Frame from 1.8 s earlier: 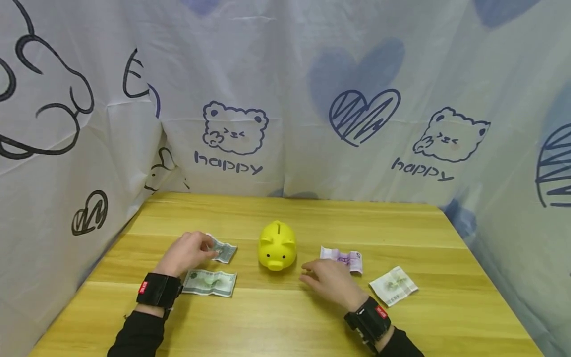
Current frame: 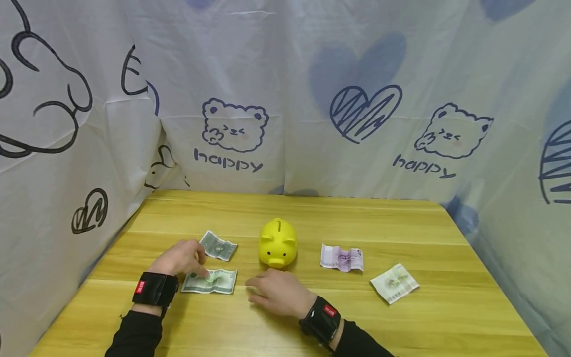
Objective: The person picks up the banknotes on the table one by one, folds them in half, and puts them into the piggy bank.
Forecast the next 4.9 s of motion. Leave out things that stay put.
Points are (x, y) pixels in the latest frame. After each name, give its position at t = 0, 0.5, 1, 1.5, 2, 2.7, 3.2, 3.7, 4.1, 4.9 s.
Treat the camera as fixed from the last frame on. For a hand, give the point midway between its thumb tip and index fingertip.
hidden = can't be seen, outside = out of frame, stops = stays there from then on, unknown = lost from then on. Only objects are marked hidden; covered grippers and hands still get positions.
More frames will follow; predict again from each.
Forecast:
pale green banknote: (210, 282) (210, 282) (211, 282) (212, 292) (217, 285) (224, 270) (223, 268) (225, 262) (228, 260) (232, 258)
left hand: (209, 265) (210, 264) (211, 264) (212, 264) (216, 264) (221, 259) (224, 259) (224, 251) (227, 250) (231, 246)
right hand: (247, 285) (235, 283) (233, 285) (235, 287) (235, 276) (242, 258) (244, 256) (244, 251) (248, 251) (251, 248)

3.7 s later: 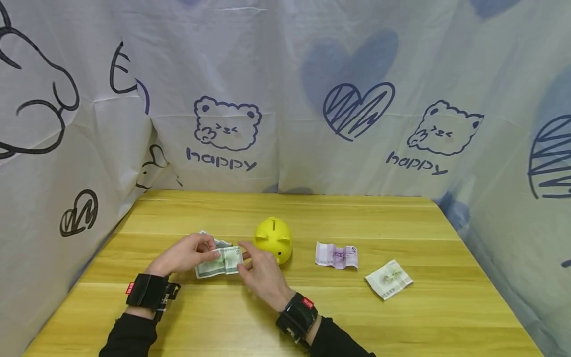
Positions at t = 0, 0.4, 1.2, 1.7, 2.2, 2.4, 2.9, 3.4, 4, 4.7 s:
pale green banknote: (219, 262) (222, 260) (226, 258) (232, 256) (236, 256) (239, 256) stops
left hand: (219, 251) (221, 250) (225, 246) (226, 241) (232, 241) (235, 243) (238, 245) stops

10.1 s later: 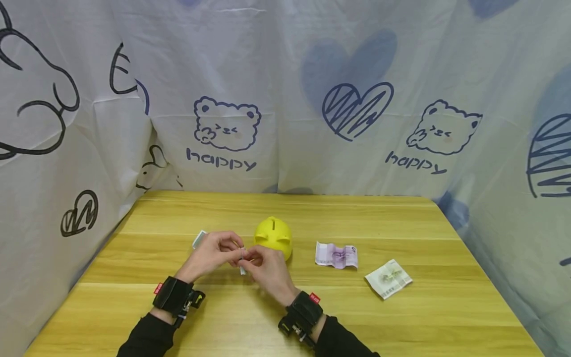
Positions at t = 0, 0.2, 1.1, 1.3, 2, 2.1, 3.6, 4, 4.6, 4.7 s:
pale green banknote: (243, 261) (243, 260) (245, 260) (246, 260) (256, 252) (257, 251) (255, 249) (262, 247) (275, 246) (276, 245)
left hand: (246, 247) (246, 247) (247, 245) (248, 246) (250, 254) (251, 254) (251, 248) (247, 241) (255, 230) (257, 229)
right hand: (241, 255) (242, 253) (246, 249) (245, 249) (251, 247) (251, 246) (250, 244) (256, 244) (268, 244) (270, 243)

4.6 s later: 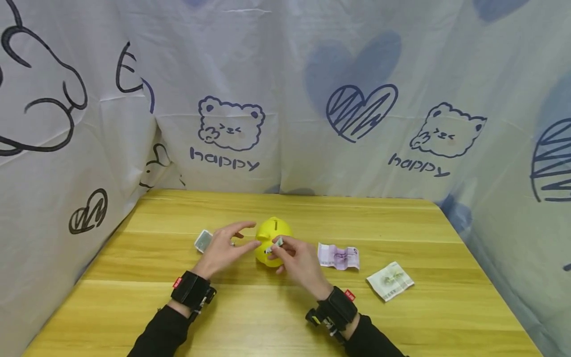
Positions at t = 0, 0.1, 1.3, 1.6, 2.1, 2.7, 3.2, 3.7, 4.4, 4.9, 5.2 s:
pale green banknote: (277, 246) (278, 245) (289, 236) (290, 235) (293, 230) (291, 225) (286, 221) (283, 219) (280, 216) stops
left hand: (257, 230) (259, 229) (275, 229) stops
right hand: (270, 244) (272, 243) (284, 233) (285, 233) (288, 228) (286, 222) (281, 218) (278, 218) (273, 216) stops

